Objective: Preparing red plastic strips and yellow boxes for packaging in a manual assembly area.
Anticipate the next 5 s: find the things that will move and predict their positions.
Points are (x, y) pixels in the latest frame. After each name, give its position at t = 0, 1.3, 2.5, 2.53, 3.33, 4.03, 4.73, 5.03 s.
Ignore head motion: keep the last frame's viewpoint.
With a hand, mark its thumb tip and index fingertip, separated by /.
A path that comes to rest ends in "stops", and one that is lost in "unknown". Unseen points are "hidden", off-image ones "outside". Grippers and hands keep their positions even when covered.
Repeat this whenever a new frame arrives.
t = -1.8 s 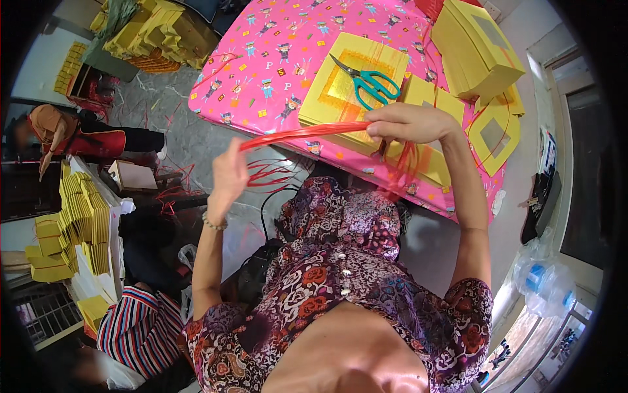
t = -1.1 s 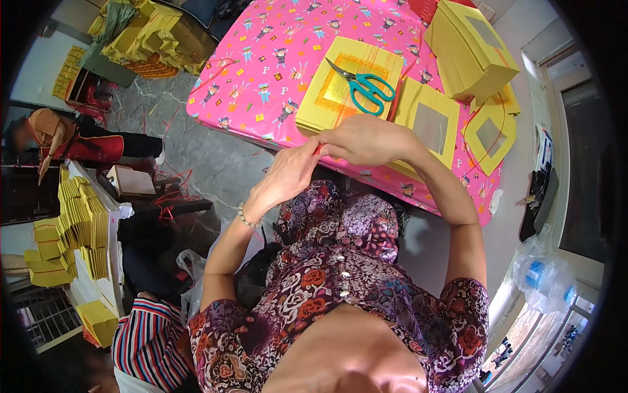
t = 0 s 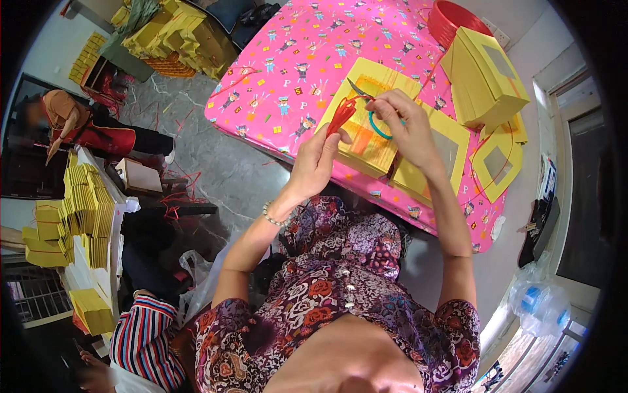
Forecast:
bundle of red plastic strips: (339, 117) (234, 187) (277, 177) (278, 177) (252, 156) (222, 191) (238, 197) (233, 190)
left hand: (336, 136)/(343, 139) (158, 138)/(172, 148) (270, 176)/(262, 178) (267, 176)/(260, 177) (246, 154)/(236, 160) (195, 171)/(195, 176) (229, 193)/(226, 197) (224, 187)/(220, 191)
right hand: (376, 107)/(373, 110) (325, 200)/(328, 196) (286, 181)/(283, 164) (287, 181)/(284, 164) (274, 166)/(272, 138) (320, 177)/(315, 158) (338, 186)/(333, 170) (363, 196)/(360, 181)

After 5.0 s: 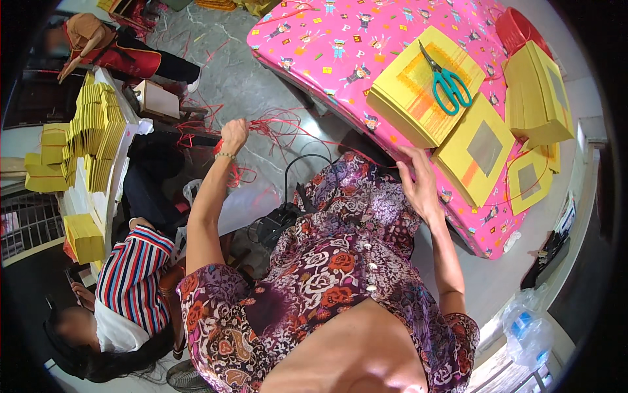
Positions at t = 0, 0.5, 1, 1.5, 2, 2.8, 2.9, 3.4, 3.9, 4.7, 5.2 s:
bundle of red plastic strips: (255, 128) (257, 118) (253, 106) (263, 113) (232, 108) (299, 145) (286, 138) (265, 116) (317, 113) (325, 116) (325, 122)
left hand: (246, 122)/(241, 126) (246, 111)/(237, 115) (228, 80)/(228, 93) (237, 107)/(242, 120) (179, 100)/(190, 106) (294, 138)/(278, 136) (277, 133)/(259, 134) (181, 104)/(182, 121) (316, 103)/(326, 87) (252, 77)/(256, 76) (307, 110)/(290, 117)
right hand: (400, 164)/(402, 148) (398, 169)/(398, 153) (405, 174)/(406, 158) (414, 173)/(416, 158) (408, 173)/(410, 158) (313, 161)/(318, 150) (322, 159)/(325, 155) (368, 155)/(369, 161) (327, 114)/(332, 122) (335, 123)/(341, 128) (344, 129)/(350, 136)

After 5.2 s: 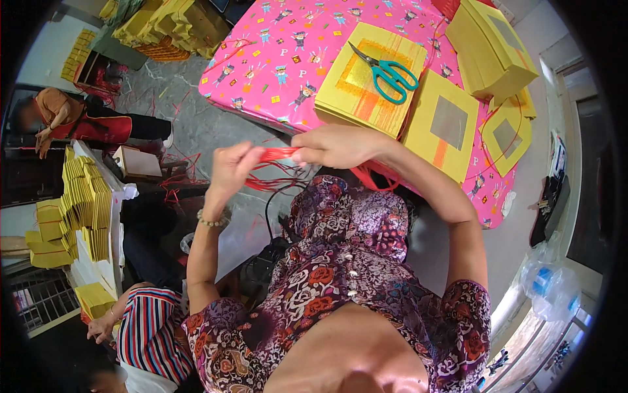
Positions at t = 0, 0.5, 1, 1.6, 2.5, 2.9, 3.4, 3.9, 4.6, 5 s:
bundle of red plastic strips: (279, 155) (295, 155) (312, 147) (306, 96) (214, 119) (197, 172) (275, 161) (257, 148) (304, 153) (307, 130)
left hand: (259, 149)/(247, 160) (288, 157)/(288, 129) (304, 158)/(304, 143) (308, 115)/(320, 116) (214, 115)/(248, 126) (81, 163)/(104, 163) (260, 149)/(251, 124) (203, 141)/(200, 162) (303, 160)/(289, 158) (233, 150)/(225, 155)
right hand: (296, 157)/(306, 162) (313, 159)/(320, 150) (342, 147)/(346, 139) (355, 80)/(354, 82) (281, 155)/(280, 119) (303, 201)/(308, 195) (301, 171)/(312, 166) (324, 159)/(331, 154) (316, 156)/(322, 153) (365, 128)/(374, 126)

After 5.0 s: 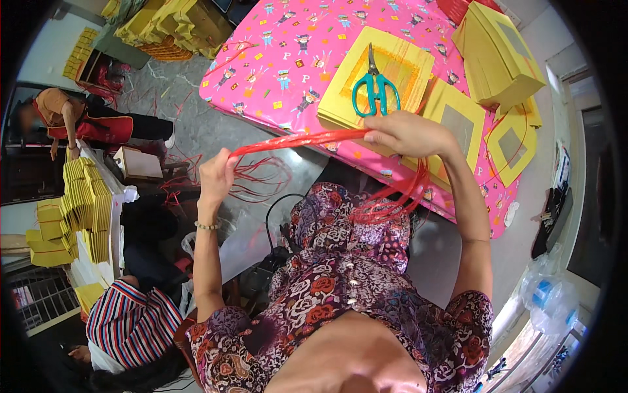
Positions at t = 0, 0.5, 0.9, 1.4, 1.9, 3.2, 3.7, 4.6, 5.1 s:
bundle of red plastic strips: (309, 139) (331, 154) (328, 158) (321, 159) (329, 129) (227, 179) (252, 180) (274, 159) (215, 140)
left hand: (235, 156)/(227, 161) (248, 159)/(242, 138) (305, 165)/(303, 161) (321, 165)/(318, 133) (324, 147)/(329, 145) (137, 135)/(151, 148) (205, 147)/(197, 142) (263, 153)/(253, 159) (184, 122)/(177, 137)
right hand: (368, 138)/(378, 135) (368, 159)/(379, 152) (351, 165)/(358, 157) (350, 159)/(355, 149) (387, 122)/(389, 117) (271, 214)/(277, 205) (316, 177)/(325, 174) (294, 167)/(291, 151) (286, 160)/(277, 141)

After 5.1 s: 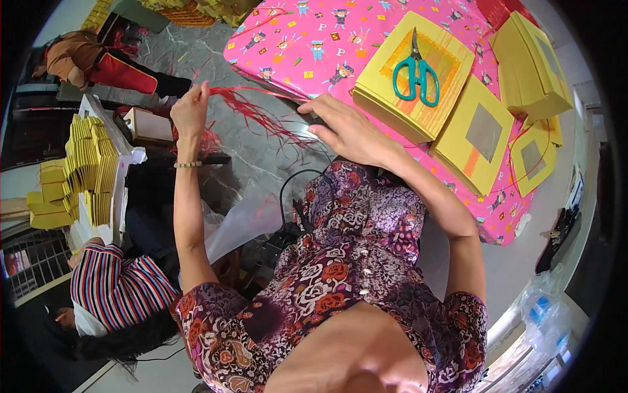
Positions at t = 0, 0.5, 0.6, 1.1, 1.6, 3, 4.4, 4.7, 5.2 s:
bundle of red plastic strips: (235, 103) (258, 138) (242, 136) (309, 110) (342, 137) (363, 108) (381, 49) (377, 51) (247, 101)
left hand: (204, 82)/(195, 97) (250, 120)/(226, 129) (213, 111)/(193, 124) (200, 89)/(202, 83) (309, 130)/(288, 139) (301, 120)/(298, 88) (377, 77)/(387, 70) (370, 67)/(375, 48) (175, 47)/(193, 62)
right hand: (314, 131)/(306, 110) (279, 159)/(280, 152) (299, 152)/(306, 153) (372, 127)/(377, 137) (375, 145)/(384, 157) (404, 115)/(413, 112) (410, 40)/(397, 39) (383, 44)/(367, 34) (272, 140)/(272, 108)

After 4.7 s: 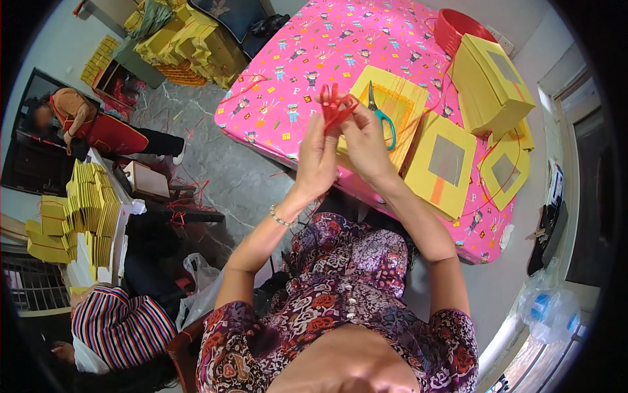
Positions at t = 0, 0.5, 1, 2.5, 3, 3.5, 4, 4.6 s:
bundle of red plastic strips: (336, 112) (233, 165) (188, 202) (264, 163) (300, 172) (301, 164) (302, 171) (314, 172)
left hand: (332, 127)/(335, 109) (180, 123)/(193, 135) (52, 218)/(61, 230) (162, 173)/(168, 180) (296, 184)/(305, 161) (226, 170)/(229, 164) (236, 181)/(238, 170) (270, 181)/(275, 174)
right hand: (339, 106)/(326, 98) (256, 196)/(254, 169) (291, 204)/(293, 196) (331, 177)/(338, 177) (302, 177)/(311, 172) (354, 170)/(363, 169) (332, 178)/(343, 172) (353, 180)/(358, 172)

